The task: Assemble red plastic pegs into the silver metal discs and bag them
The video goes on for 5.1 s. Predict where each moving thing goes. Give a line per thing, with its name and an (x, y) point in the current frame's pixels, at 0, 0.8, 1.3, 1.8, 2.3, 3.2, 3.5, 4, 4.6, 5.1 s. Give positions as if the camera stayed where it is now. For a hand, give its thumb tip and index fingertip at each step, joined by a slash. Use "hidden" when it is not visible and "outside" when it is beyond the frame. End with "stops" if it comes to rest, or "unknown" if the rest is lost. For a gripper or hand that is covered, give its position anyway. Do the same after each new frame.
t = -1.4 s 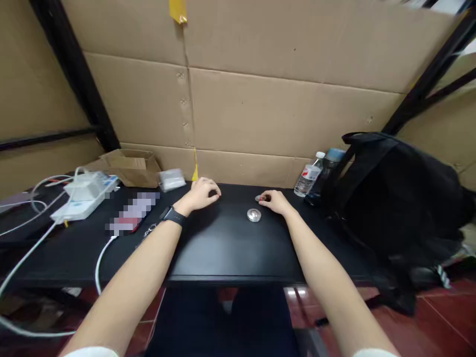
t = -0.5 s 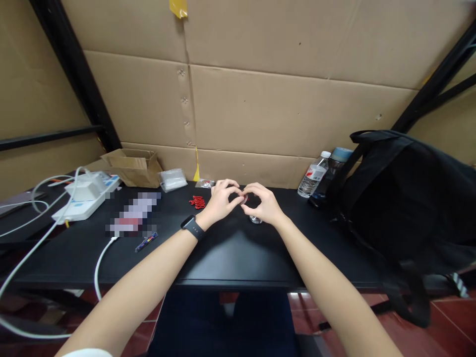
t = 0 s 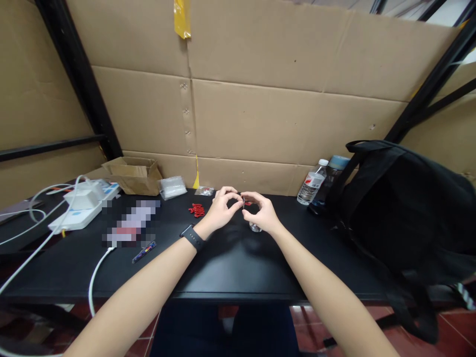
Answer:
silver metal disc: (246, 202) (256, 218) (255, 222) stops
small clear plastic bag: (205, 191) (205, 191) (205, 191) (211, 191) (229, 202) (228, 218) (233, 221) (239, 214) (244, 209) (250, 195)
red plastic peg: (245, 203) (197, 205) (199, 207) hidden hidden hidden hidden hidden hidden hidden
left hand: (241, 201)/(241, 203) (200, 202)/(197, 202) (200, 204)/(200, 201) (208, 199)/(207, 192) (220, 205)/(222, 203) (231, 203)/(234, 202) (235, 203)/(237, 199) (236, 218)/(240, 201) (238, 216)/(239, 202) (235, 212)/(237, 200)
right hand: (244, 211)/(242, 196) (261, 226)/(252, 215) (260, 231)/(253, 222) (259, 228)/(254, 220) (257, 223)/(254, 214) (241, 212)/(241, 212) (243, 207)/(241, 208) (246, 204)/(244, 207) (253, 198)/(251, 201) (265, 189)/(262, 192)

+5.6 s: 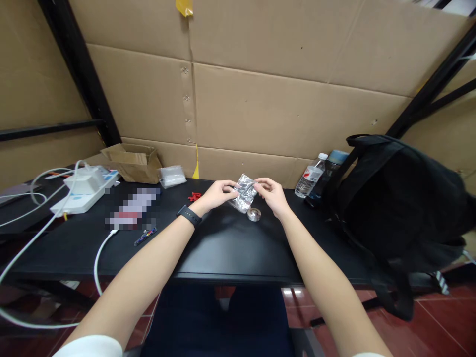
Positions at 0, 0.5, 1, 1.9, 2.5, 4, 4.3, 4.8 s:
small clear plastic bag: (243, 193) (246, 185) (243, 186) (178, 173) (173, 176) stops
silver metal disc: (245, 207) (245, 207) (245, 207) (245, 207) (245, 207) (245, 205) (245, 205) (243, 194)
red plastic peg: hidden hidden hidden hidden hidden (248, 204) (248, 204) (242, 195)
left hand: (242, 195)/(241, 188) (236, 184)/(236, 178) (238, 194)/(243, 193) (178, 178)/(182, 177) (181, 188)/(180, 184) (184, 189)/(183, 181) (188, 189)/(186, 179) (241, 195)/(240, 192)
right hand: (255, 186)/(254, 184) (252, 191)/(258, 177) (248, 194)/(253, 177) (247, 196)/(250, 181) (248, 200)/(245, 190) (244, 212)/(242, 200) (244, 211)/(242, 200) (242, 199)/(245, 185)

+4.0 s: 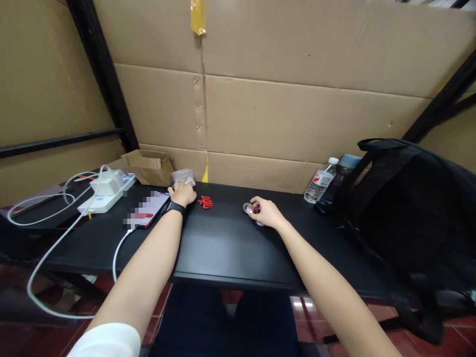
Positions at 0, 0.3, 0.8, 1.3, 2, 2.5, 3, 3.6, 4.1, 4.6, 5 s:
silver metal disc: (252, 209) (252, 209) (250, 198) (250, 199) (251, 201) (259, 214) (260, 215) (260, 217) stops
red plastic peg: (255, 208) (255, 208) (249, 199) (249, 201) (245, 202) (208, 194) (205, 199) (208, 203) hidden hidden hidden
left hand: (194, 192)/(193, 184) (197, 192)/(195, 182) (248, 199)/(248, 196) (249, 199)/(249, 200) (242, 200)/(241, 201) (206, 196)/(205, 195) (205, 202)/(204, 200) (210, 201)/(209, 198) (241, 214)/(252, 211) (246, 210)/(247, 214) (245, 210)/(245, 213)
right hand: (252, 216)/(250, 204) (252, 215)/(249, 204) (250, 203)/(253, 190) (248, 206)/(252, 191) (250, 209)/(250, 192) (263, 223)/(254, 212) (265, 223)/(257, 212) (263, 225)/(258, 215) (264, 226)/(257, 214) (264, 226)/(258, 214) (259, 215)/(257, 208)

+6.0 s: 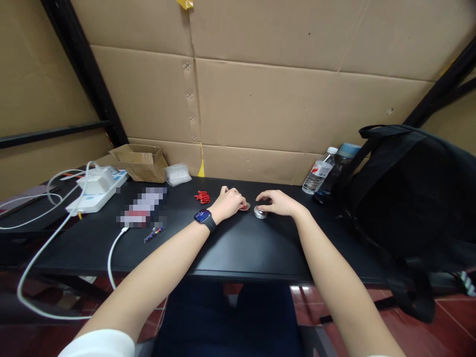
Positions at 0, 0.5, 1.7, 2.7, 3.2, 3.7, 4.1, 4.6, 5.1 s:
silver metal disc: (245, 206) (245, 207) (243, 202) (245, 207) (246, 205) (261, 190) (261, 207) stops
red plastic peg: (244, 207) (244, 207) (244, 203) (226, 182) (200, 190) hidden hidden hidden hidden
left hand: (243, 203)/(245, 208) (244, 203)/(243, 209) (242, 197)/(243, 201) (222, 180)/(222, 181) (200, 188)/(199, 189) (200, 185)/(199, 186) (204, 186)/(203, 187) (241, 208)/(244, 207) (243, 211)/(247, 207)
right hand: (259, 208)/(256, 203) (258, 209)/(255, 203) (258, 209)/(255, 203) (251, 207)/(249, 198) (245, 211)/(242, 201) (259, 197)/(256, 188) (261, 211)/(268, 204) (263, 219)/(257, 206) (265, 220)/(254, 209)

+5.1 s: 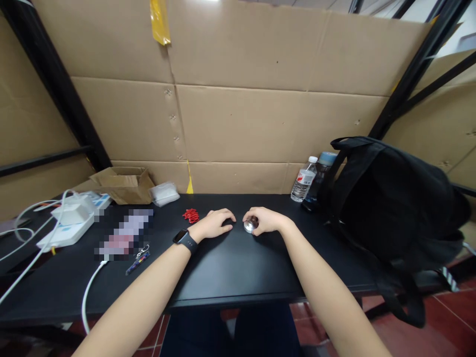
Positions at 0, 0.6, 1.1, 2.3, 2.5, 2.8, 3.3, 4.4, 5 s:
silver metal disc: (250, 224) (250, 224) (250, 224) (249, 223) (249, 223) (249, 223) (249, 223) (249, 221) (245, 213)
red plastic peg: hidden hidden hidden hidden hidden hidden (188, 206) (221, 229) (230, 217)
left hand: (232, 226)/(236, 222) (239, 242)/(241, 219) (241, 245)/(244, 220) (194, 211)/(193, 211) (194, 210)/(191, 211) (193, 211)/(191, 211) (192, 205)/(189, 207) (220, 230)/(220, 229) (229, 216)/(228, 217)
right hand: (255, 233)/(243, 223) (258, 241)/(247, 214) (259, 243)/(250, 213) (255, 235)/(244, 220) (255, 235)/(244, 219) (255, 235)/(245, 219) (254, 233)/(244, 220) (253, 228)/(245, 218) (249, 222)/(242, 211)

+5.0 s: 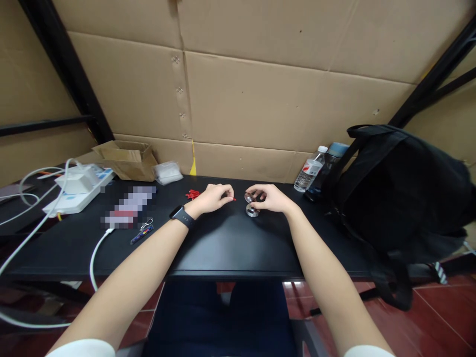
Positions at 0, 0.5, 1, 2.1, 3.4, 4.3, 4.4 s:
silver metal disc: (249, 197) (243, 189) (242, 186) (241, 185) (258, 199) stops
red plastic peg: (234, 199) (237, 190) (240, 186) (240, 187) (260, 199) hidden hidden
left hand: (233, 198)/(232, 200) (236, 189)/(236, 191) (238, 186)/(237, 187) (238, 186)/(238, 188) (200, 195)/(198, 196) (199, 203)/(201, 201) (203, 206)/(205, 205)
right hand: (253, 206)/(246, 195) (244, 198)/(242, 183) (240, 195)/(243, 178) (240, 190)/(241, 191) (259, 198)/(257, 196) (257, 217)/(249, 205) (256, 216)/(248, 204)

